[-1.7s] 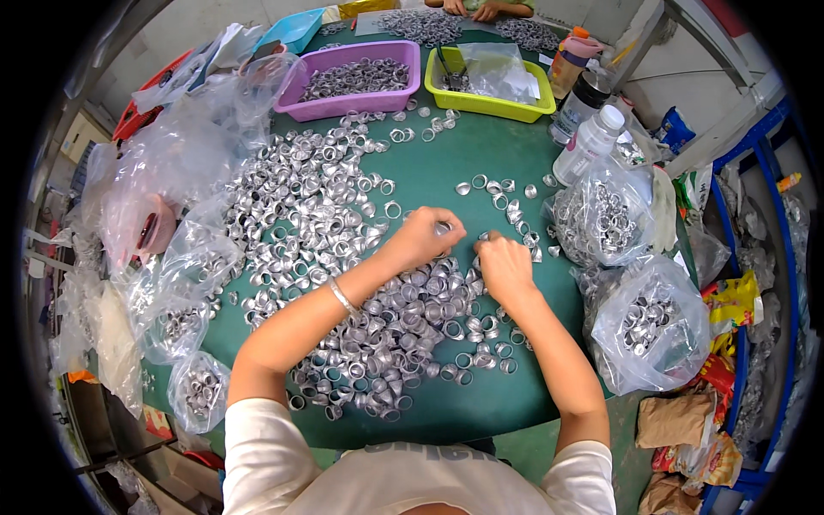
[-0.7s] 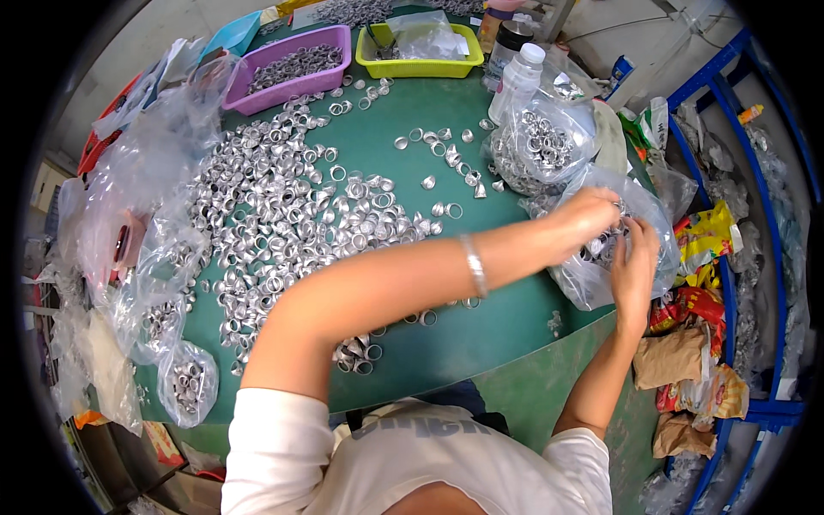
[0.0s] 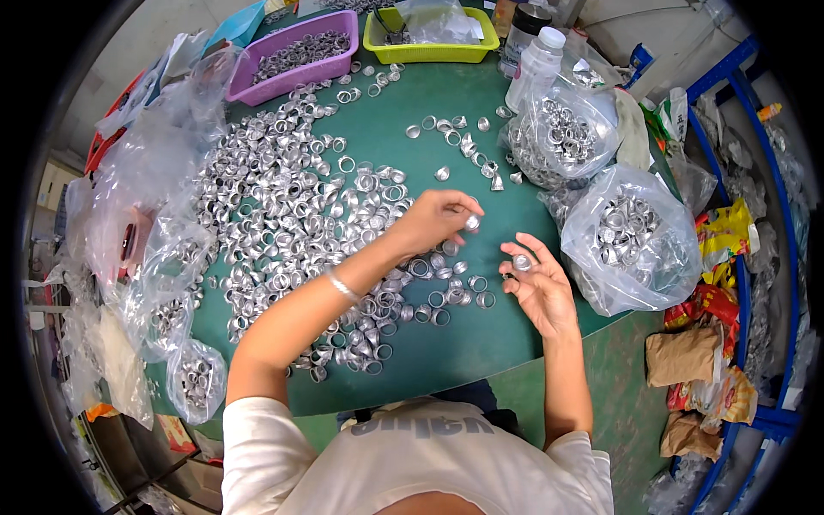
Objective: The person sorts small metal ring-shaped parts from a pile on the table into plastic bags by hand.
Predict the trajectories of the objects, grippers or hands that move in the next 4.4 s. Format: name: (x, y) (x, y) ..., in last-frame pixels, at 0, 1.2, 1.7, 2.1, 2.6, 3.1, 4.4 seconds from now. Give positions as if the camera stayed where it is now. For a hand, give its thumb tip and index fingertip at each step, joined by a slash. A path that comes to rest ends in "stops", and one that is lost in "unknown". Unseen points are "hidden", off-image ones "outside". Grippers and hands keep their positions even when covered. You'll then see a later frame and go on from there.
handful of silver rings: (521, 263) (526, 295) (497, 296) (503, 312) (504, 305) hidden hidden
few silver rings: hidden hidden hidden (428, 295) (429, 334) (430, 308) (430, 308)
left hand: (470, 231)/(481, 223) (435, 295)/(445, 277) (446, 304)/(448, 284) (428, 285)/(445, 288) (431, 330)/(443, 325) (387, 279)/(407, 252) (407, 234)/(419, 215)
right hand: (522, 268)/(517, 240) (540, 294)/(527, 290) (493, 306)/(498, 296) (479, 310)/(484, 292) (481, 300)/(484, 284) (476, 256)/(482, 248) (491, 228)/(490, 216)

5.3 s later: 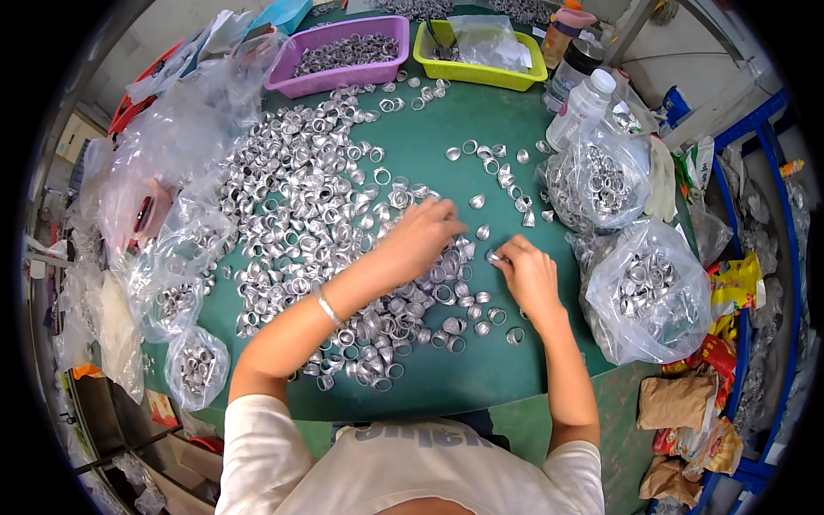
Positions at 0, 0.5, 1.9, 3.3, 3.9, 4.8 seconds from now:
handful of silver rings: (494, 257) (519, 280) (517, 281) (470, 292) (505, 282) (463, 298)
handful of silver rings: hidden hidden hidden (424, 272) (407, 277) (380, 285)
left hand: (449, 246)/(464, 231) (453, 247)/(470, 243) (442, 237)/(450, 232) (414, 266)/(432, 266) (413, 261)/(417, 253) (401, 285)/(398, 285)
right hand: (498, 263)/(500, 253) (515, 265)/(506, 265) (526, 244)/(499, 252) (479, 269)/(451, 281) (479, 276)/(475, 278) (453, 300)/(451, 305)

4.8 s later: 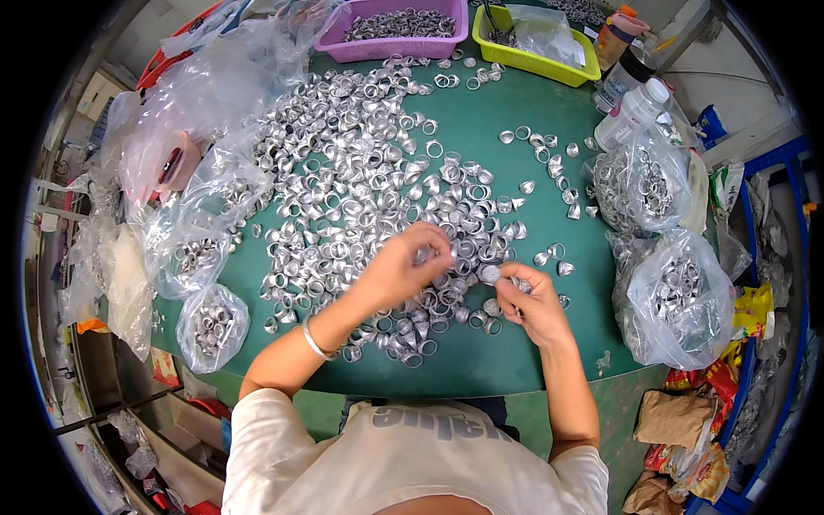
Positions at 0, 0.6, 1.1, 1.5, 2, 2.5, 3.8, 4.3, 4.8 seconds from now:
handful of silver rings: (507, 281) (511, 293) (506, 298) (512, 316) (475, 306) (476, 297) (481, 273) (540, 332) (682, 280)
handful of silver rings: (427, 256) (395, 272) (436, 284) (403, 312) (386, 315) (392, 281) (380, 284) (449, 316) (678, 298)
left hand: (450, 259)/(446, 258) (422, 271)/(427, 276) (448, 265)/(452, 275) (421, 283)/(426, 299) (414, 307)/(413, 303) (400, 282)/(404, 281) (394, 269)/(404, 267) (462, 283)/(478, 301) (711, 278)/(707, 280)
right hand: (498, 282)/(494, 286) (482, 295)/(478, 295) (510, 275)/(487, 286) (516, 291)/(498, 285) (455, 305)/(464, 289) (465, 308)/(462, 280) (475, 263)/(468, 263) (548, 310)/(535, 310) (687, 285)/(694, 262)

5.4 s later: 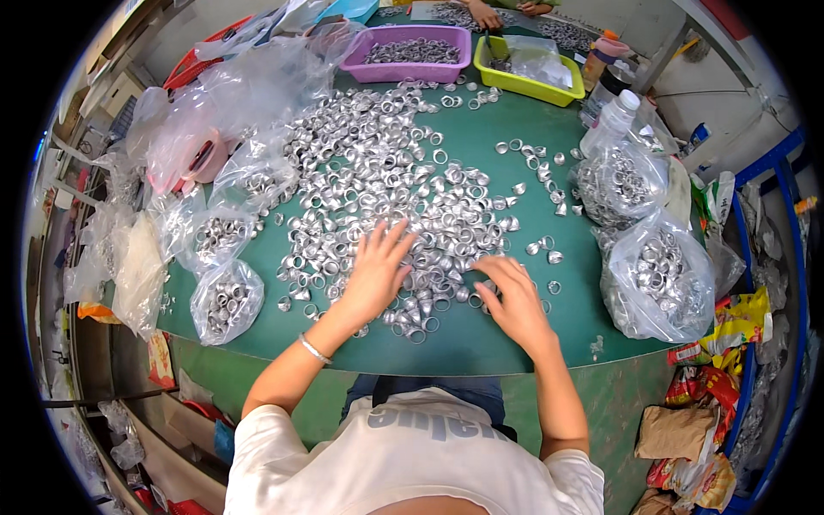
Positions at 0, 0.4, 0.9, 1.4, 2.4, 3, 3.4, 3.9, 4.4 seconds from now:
handful of silver rings: hidden (478, 252) (489, 263) (497, 242) (507, 221) (499, 233) (518, 233) (507, 217) (519, 232)
handful of silver rings: hidden hidden hidden hidden (425, 209) (409, 209) (424, 206) (442, 202) (441, 213)
left hand: (404, 267)/(413, 236) (413, 260)/(415, 238) (398, 262)/(409, 245) (420, 257)/(434, 245) (435, 216)/(439, 204) (423, 188)/(433, 188) (442, 202)/(449, 191) (446, 201)/(457, 196) (447, 206)/(463, 198)
right hand: (480, 287)/(480, 267) (470, 263)/(479, 237) (487, 265)/(479, 245) (502, 239)/(496, 225) (484, 221)/(482, 215) (509, 213)/(480, 217) (513, 209)/(502, 208) (503, 214)/(499, 214) (528, 210)/(519, 223)

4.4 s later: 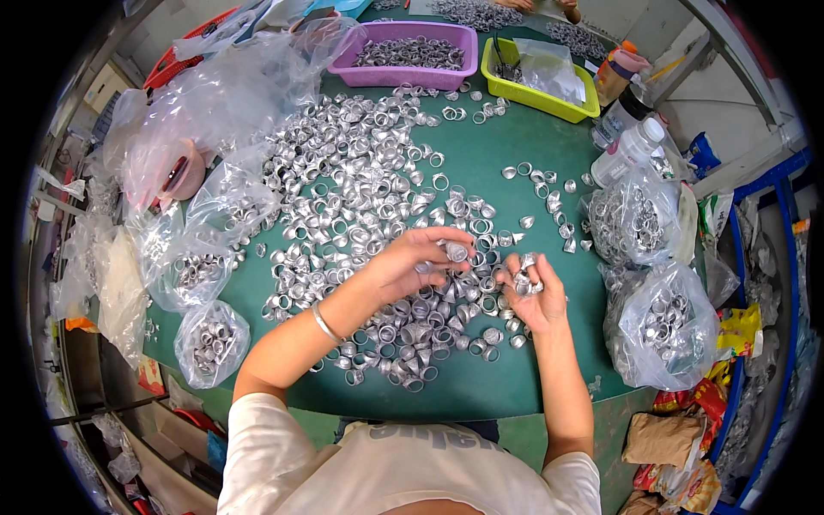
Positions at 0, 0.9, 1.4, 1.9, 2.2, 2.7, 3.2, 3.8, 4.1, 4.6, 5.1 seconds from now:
handful of silver rings: (527, 277) (505, 236) (562, 254) (539, 234) (529, 223) (541, 284) (679, 324) hidden hidden hidden hidden
handful of silver rings: (444, 257) hidden hidden (464, 203) (485, 220) (495, 270) (660, 316) hidden hidden hidden hidden
loose group of silver rings: (552, 200) (552, 200) (552, 200) (552, 200) (552, 200) (552, 200) (552, 200) (552, 200) (546, 204) (548, 233) (520, 249)
left hand: (451, 251)/(469, 240) (474, 244)/(476, 237) (493, 245)/(485, 236) (475, 184)/(485, 190) (504, 203)/(505, 214) (514, 245)/(519, 262) (673, 288)/(673, 299) (535, 228)/(542, 209) (545, 182)/(546, 156) (546, 236)/(557, 233) (530, 216)/(539, 212)
right hand: (538, 253)/(528, 268) (512, 243)/(513, 235) (573, 236)/(561, 224) (527, 231)/(529, 221) (527, 226)/(526, 217) (556, 271)/(533, 267) (680, 317)/(686, 311) (574, 309)/(590, 281) (554, 255)/(586, 242) (538, 257)/(553, 239) (540, 231)/(564, 215)

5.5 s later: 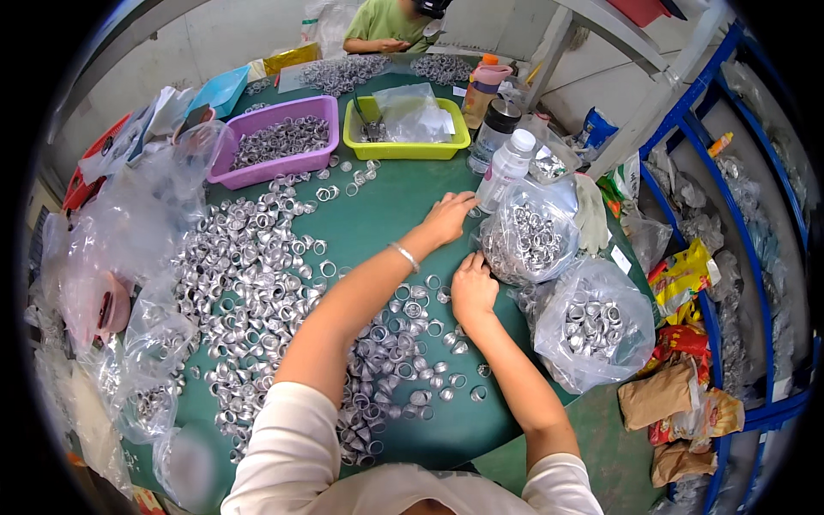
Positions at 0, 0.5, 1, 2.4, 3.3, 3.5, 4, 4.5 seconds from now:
handful of silver rings: hidden hidden (446, 312) (462, 352) (452, 296) (446, 297) (449, 332) (441, 281)
handful of silver rings: hidden hidden hidden (423, 349) (386, 303) (394, 311) (413, 330) (405, 317)
left hand: (461, 220)/(473, 210) (418, 289)/(421, 283) (396, 310)/(407, 299) (431, 365)/(435, 338) (393, 308)/(400, 299) (400, 302)/(405, 290) (435, 337)/(434, 319) (409, 331)/(409, 312)
right hand: (469, 270)/(475, 263) (449, 335)/(447, 318) (452, 311)/(453, 311) (475, 351)/(456, 332) (441, 299)/(443, 294) (439, 291)/(437, 288) (450, 329)/(439, 327) (433, 290)/(434, 270)

